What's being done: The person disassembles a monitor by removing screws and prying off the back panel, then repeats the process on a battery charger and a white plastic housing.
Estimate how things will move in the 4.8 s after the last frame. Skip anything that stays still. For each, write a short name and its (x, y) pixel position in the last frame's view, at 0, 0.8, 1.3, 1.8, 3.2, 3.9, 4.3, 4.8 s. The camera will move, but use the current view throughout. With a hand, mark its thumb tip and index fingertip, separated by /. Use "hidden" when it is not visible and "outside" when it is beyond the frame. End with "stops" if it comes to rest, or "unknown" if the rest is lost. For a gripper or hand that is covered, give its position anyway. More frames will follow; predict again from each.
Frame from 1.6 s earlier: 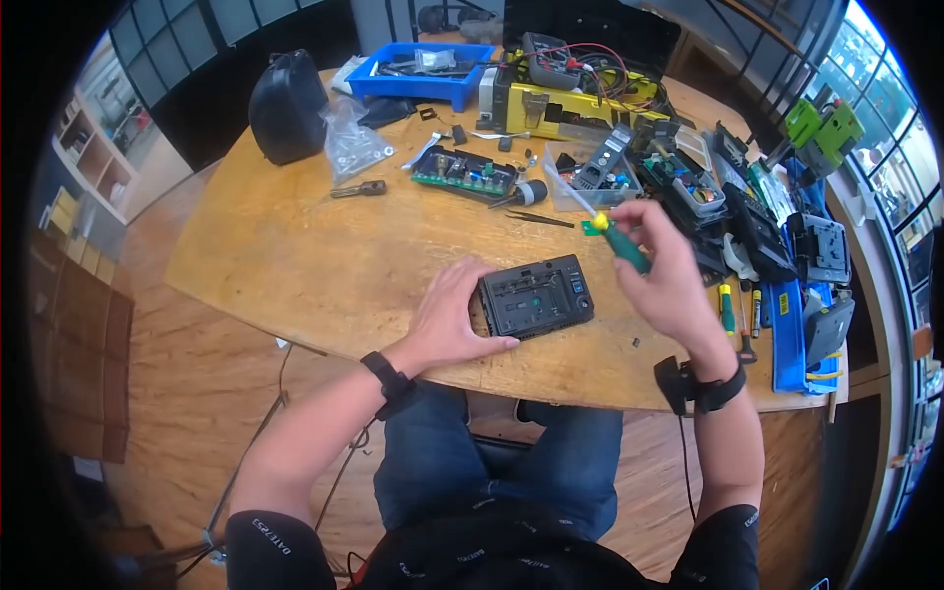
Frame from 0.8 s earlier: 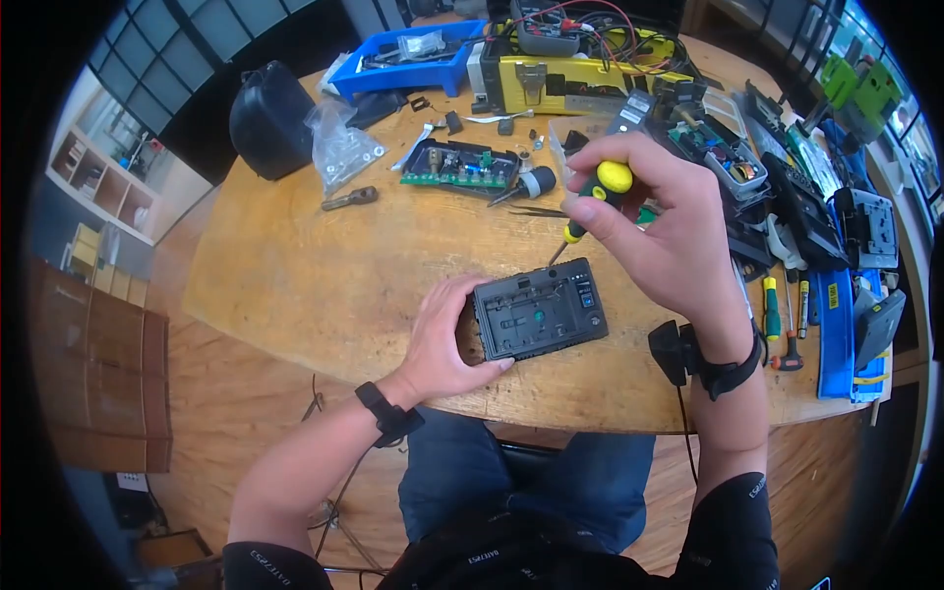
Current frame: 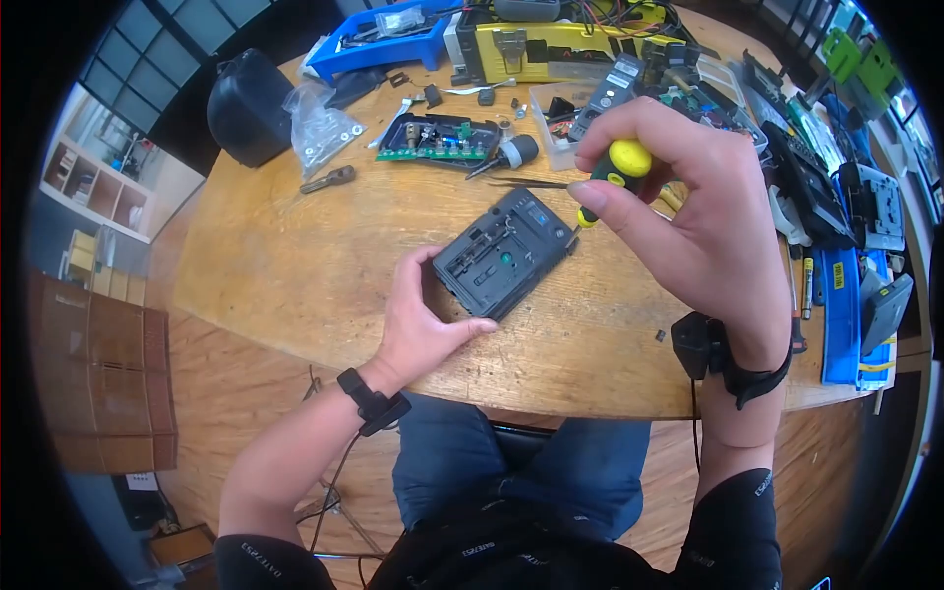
green and yellow screwdriver: (605, 189) (524, 307) (517, 302) (515, 292) (505, 313) (514, 314) (521, 313) (610, 206)
black battery charger: (503, 255) (501, 253) (499, 254) hidden (485, 243) (483, 248) (485, 224) (505, 255)
left hand: (482, 323)/(439, 245) (480, 313)/(457, 244) (482, 311)/(459, 243) unknown
right hand: (595, 187)/(597, 158) (523, 330)/(524, 290) (510, 332)/(512, 295) (503, 326)/(509, 279) (504, 321)/(486, 305) (523, 318)/(502, 308) (502, 326)/(494, 300) (599, 198)/(603, 188)

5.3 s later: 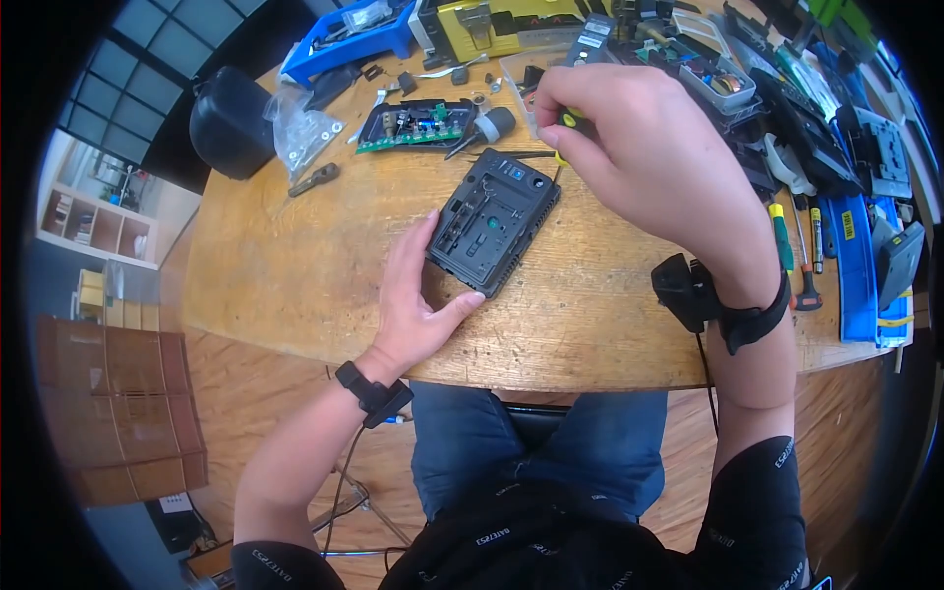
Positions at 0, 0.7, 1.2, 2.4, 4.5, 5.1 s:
green and yellow screwdriver: (568, 130) (546, 162) (539, 184) (540, 176) (532, 182) (539, 188)
black battery charger: (493, 221) (461, 235) (462, 234) hidden hidden (461, 233)
left hand: (477, 297)/(429, 212) (447, 285)/(400, 216) (445, 270)/(405, 215) unknown
right hand: (556, 122)/(562, 114) (544, 150)/(548, 143) (530, 185)/(538, 176) (518, 177)/(525, 147) (504, 187)/(501, 166) (545, 180)/(539, 156)

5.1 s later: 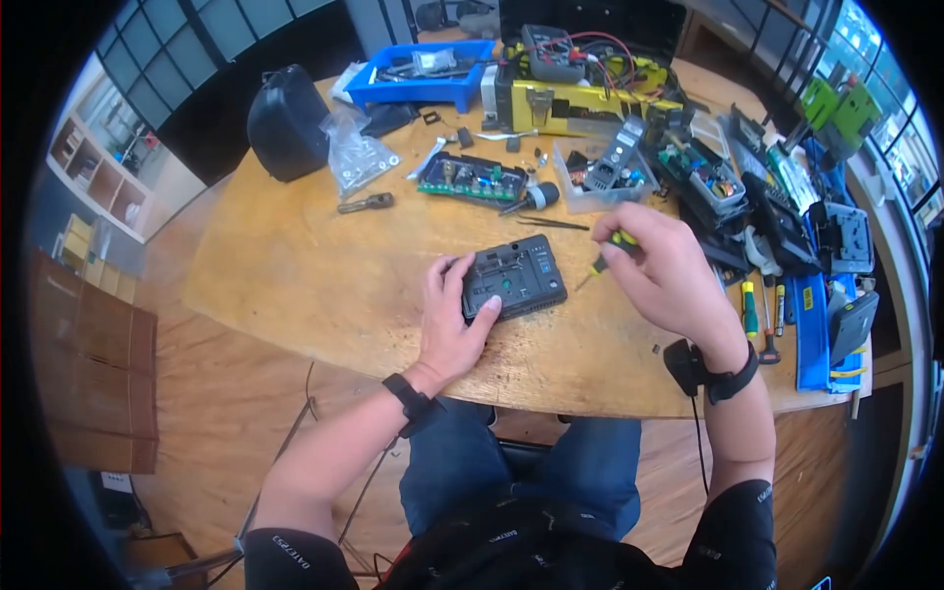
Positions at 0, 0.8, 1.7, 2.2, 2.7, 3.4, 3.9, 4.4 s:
green and yellow screwdriver: (606, 257) (625, 261) (624, 292) (620, 304) (621, 307) (622, 294) (626, 332) (616, 340)
black battery charger: (513, 279) (512, 293) (514, 311) (519, 310) (536, 332) (507, 311) (534, 326) (534, 326)
left hand: (490, 303)/(467, 257) (469, 296)/(457, 253) (473, 296)/(473, 265) (476, 295)/(478, 263) (552, 368)/(553, 306) (510, 350)/(494, 268) (529, 354)/(522, 277) unknown
right hand: (611, 252)/(611, 236) (615, 269)/(619, 250) (626, 293)/(636, 270) (618, 307)/(632, 292) (615, 313)/(627, 295) (617, 298)/(628, 279) (620, 334)/(636, 312) (610, 342)/(629, 321)

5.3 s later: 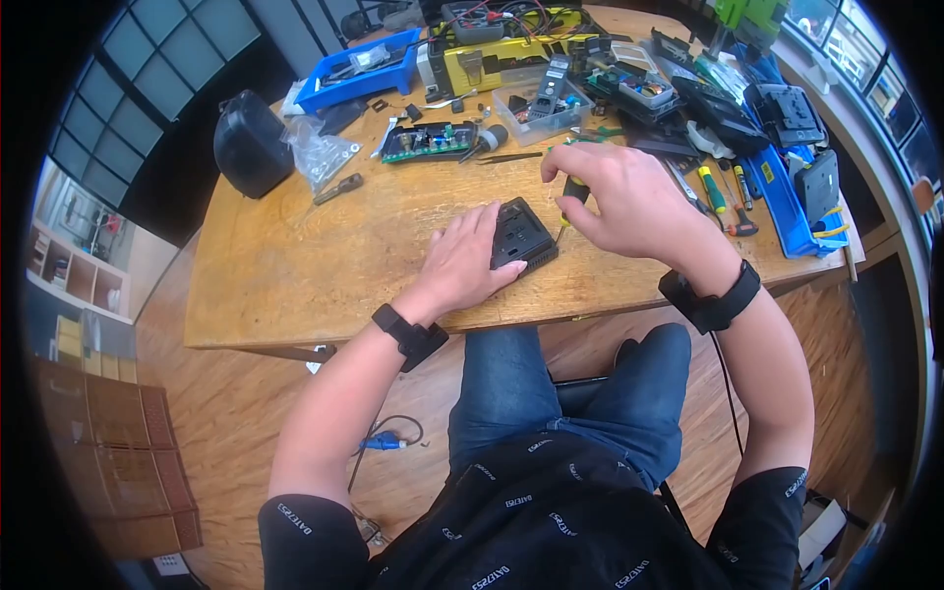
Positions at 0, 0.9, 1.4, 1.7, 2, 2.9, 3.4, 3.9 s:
green and yellow screwdriver: (572, 199) (579, 200) (579, 198) (582, 203) (579, 199) (608, 194) (627, 204) (627, 205)
black battery charger: (515, 240) (515, 241) (515, 241) (516, 241) (516, 241) (511, 239) (346, 225) (245, 256)
right hand: (563, 192)/(562, 178) (562, 193)/(566, 179) (557, 193)/(568, 178) (575, 195)/(576, 183) (574, 191)/(571, 176) (599, 185)/(603, 182) (625, 198)/(627, 196) (627, 195)/(630, 193)

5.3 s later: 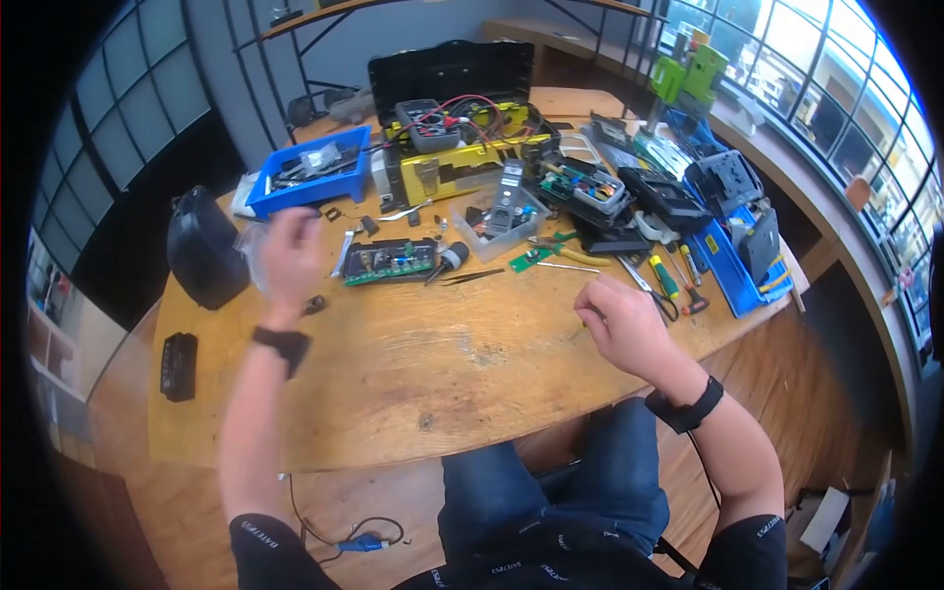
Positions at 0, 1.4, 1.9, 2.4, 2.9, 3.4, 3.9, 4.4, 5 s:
green and yellow screwdriver: (588, 322) (676, 260) (708, 327) (638, 390) (641, 379) (654, 345) (602, 279) (588, 280) (587, 278)
black monitor marked HQ: (665, 198) (657, 195) (666, 221) (550, 334) (540, 332) (534, 337) stops
left hand: (314, 219)/(309, 214) (497, 258)/(513, 274) (500, 253)/(515, 264) (510, 263)/(525, 272) (512, 301)/(524, 288) (507, 303)/(520, 289) (508, 303)/(519, 291) (504, 307)/(517, 296) (504, 311)/(514, 298)
right hand: (583, 312)/(587, 310) (678, 203)/(666, 215) (707, 256)/(689, 269) (605, 353)/(599, 363) (590, 345)/(602, 363) (615, 308)/(619, 309) (604, 263)/(601, 246) (583, 268)/(583, 254) (581, 263)/(582, 250)

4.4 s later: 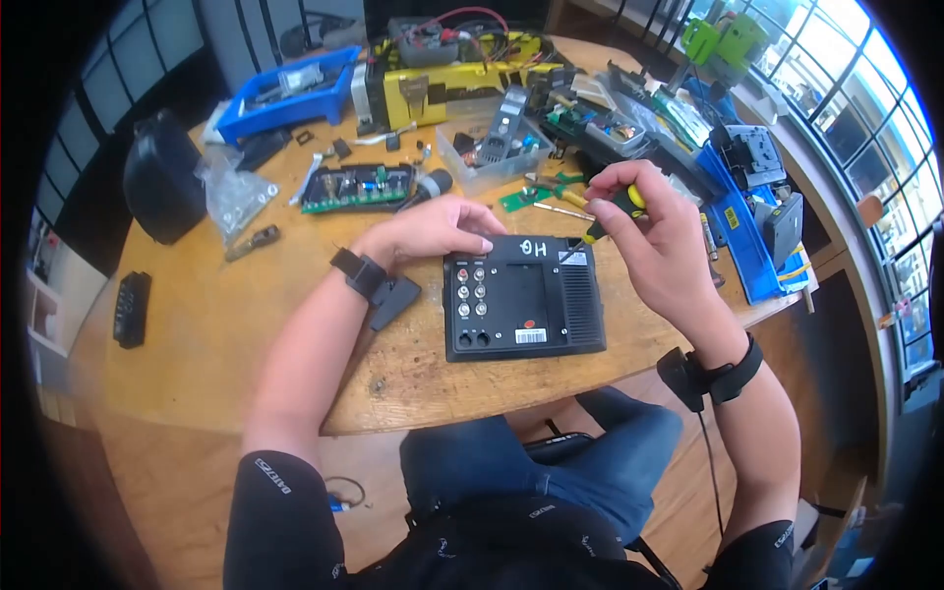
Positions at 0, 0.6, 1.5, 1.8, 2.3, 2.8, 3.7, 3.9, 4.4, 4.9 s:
right hand: (600, 204)/(601, 185) (596, 199)/(599, 183) (597, 199)/(595, 179) (605, 199)/(590, 182) (604, 206)/(590, 191) (602, 211)/(590, 194) (600, 214)/(589, 193) (601, 210)/(596, 193) (597, 196)/(593, 181) (610, 213)/(609, 203)

